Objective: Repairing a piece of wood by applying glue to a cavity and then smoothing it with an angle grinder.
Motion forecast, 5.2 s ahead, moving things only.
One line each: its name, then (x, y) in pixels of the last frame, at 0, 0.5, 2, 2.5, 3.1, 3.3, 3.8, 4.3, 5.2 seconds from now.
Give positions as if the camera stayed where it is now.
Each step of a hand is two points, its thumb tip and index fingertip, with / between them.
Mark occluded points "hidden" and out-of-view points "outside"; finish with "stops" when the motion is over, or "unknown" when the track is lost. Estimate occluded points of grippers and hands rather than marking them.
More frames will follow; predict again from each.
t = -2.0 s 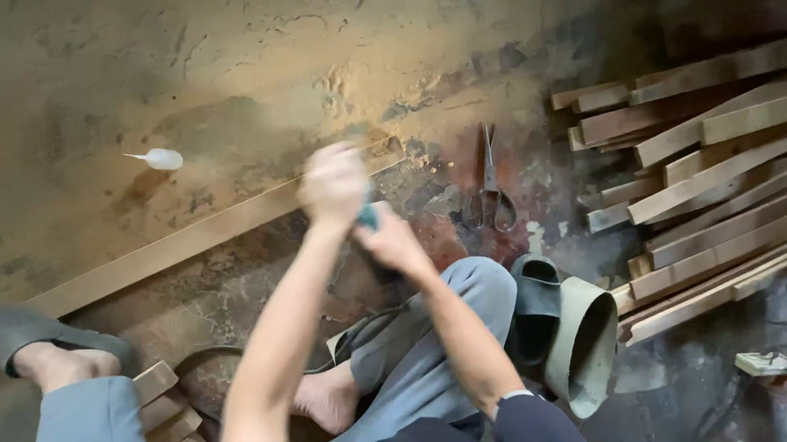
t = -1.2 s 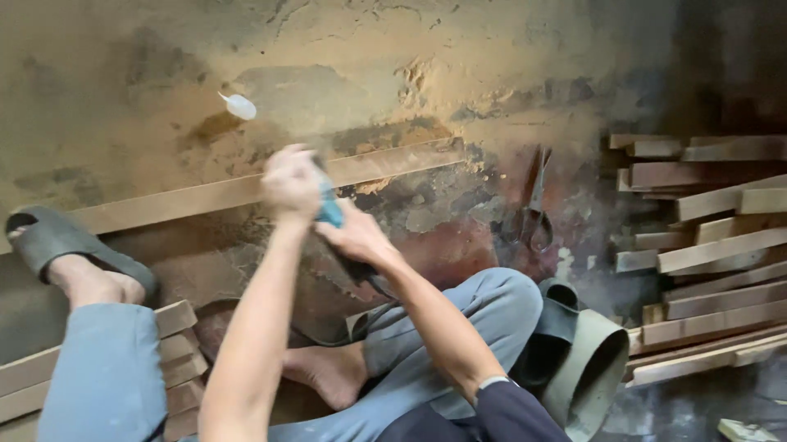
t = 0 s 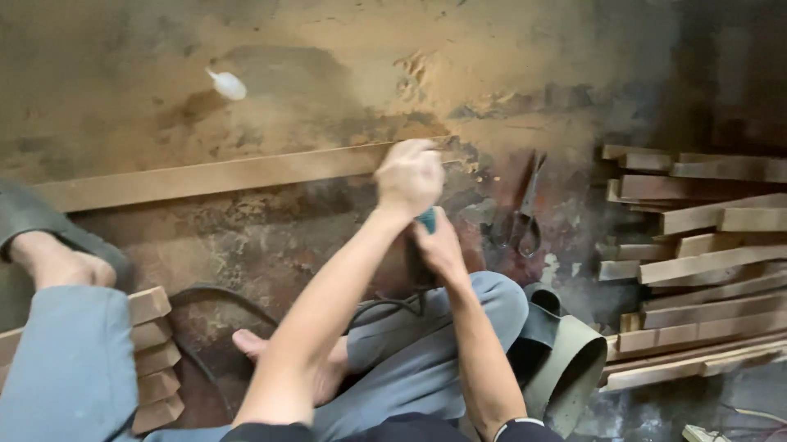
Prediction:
teal angle grinder: (424, 221) (383, 224) (448, 214) (459, 214) (453, 208) (377, 207) (421, 212) (323, 207) (402, 214)
left hand: (434, 159)/(432, 160) (378, 158)/(380, 159) (468, 151)/(472, 143) (482, 153)/(485, 145) (475, 149)/(479, 142) (368, 149)/(374, 138) (425, 151)/(430, 142) (297, 147)/(307, 137) (409, 151)/(411, 150)
right hand: (413, 219)/(421, 211) (370, 224)/(379, 212) (434, 212)/(440, 210) (442, 210)/(446, 210) (436, 205)/(444, 204) (359, 217)/(371, 204) (406, 212)/(414, 207) (305, 219)/(317, 205) (389, 215)/(397, 205)

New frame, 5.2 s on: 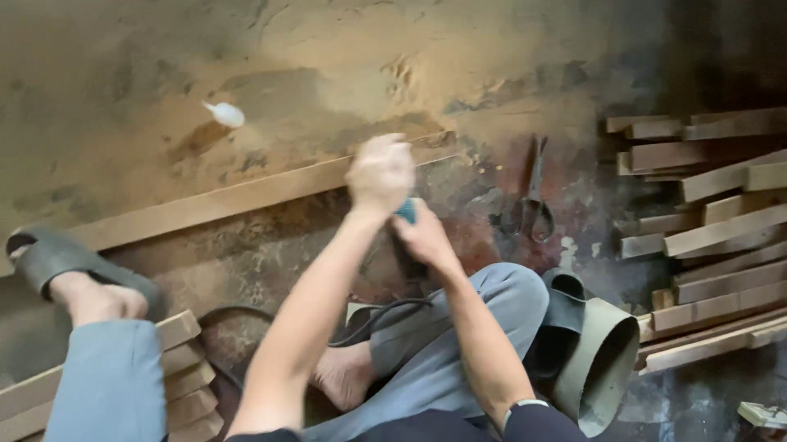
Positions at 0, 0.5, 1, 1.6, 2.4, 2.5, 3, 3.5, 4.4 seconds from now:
teal angle grinder: (405, 214) (381, 210) (413, 206) (347, 216) (457, 194) (454, 193) (454, 190) (435, 206) (460, 194)
long wooden strip: (209, 206) (209, 206) (209, 206) (209, 206) (228, 203) (229, 201) (230, 200) (228, 195) (228, 191)
left hand: (401, 151)/(404, 149) (368, 149)/(373, 145) (415, 147)/(415, 145) (244, 194)/(216, 168) (236, 221)/(217, 182) (237, 221)/(218, 181) (233, 218)/(218, 181) (235, 212)/(221, 175) (233, 204)/(224, 177)
right hand: (392, 215)/(400, 206) (370, 214)/(381, 206) (398, 201)/(410, 181) (329, 224)/(346, 213) (441, 190)/(442, 190) (436, 191)/(437, 191) (440, 188)/(441, 186) (422, 214)/(429, 206) (450, 183)/(451, 184)

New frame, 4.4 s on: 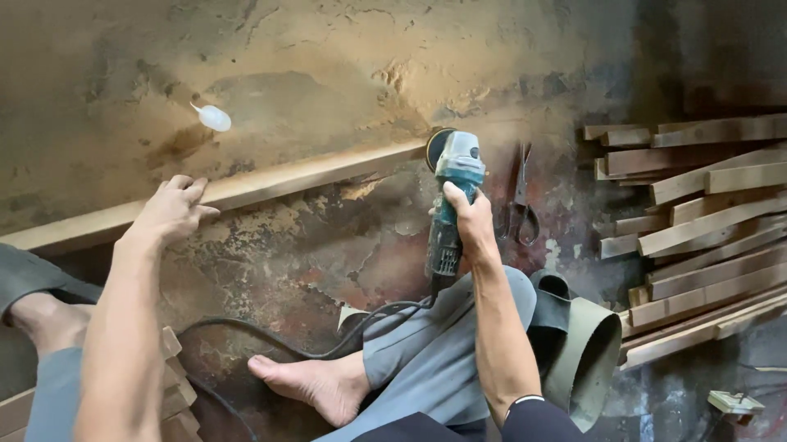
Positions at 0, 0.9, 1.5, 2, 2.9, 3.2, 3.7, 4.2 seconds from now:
teal angle grinder: (454, 199) (506, 201) (496, 201) (511, 187) (509, 169) (503, 173) (499, 172) (497, 166)
long wooden strip: (209, 199) (209, 191) (227, 199) (227, 199) (238, 179) (232, 188) (244, 203) (238, 203)
left hand: (217, 212)/(205, 184) (200, 200)/(197, 183) (474, 292)/(492, 267) (387, 236)/(382, 206) (418, 146)/(413, 127) (394, 160)/(401, 136) (418, 177)/(414, 146) (387, 175)/(364, 146)
right hand: (445, 187)/(444, 189) (513, 196)/(496, 189) (513, 200)/(479, 188) (502, 203)/(503, 172) (482, 186)/(532, 164) (477, 185)/(527, 164) stops

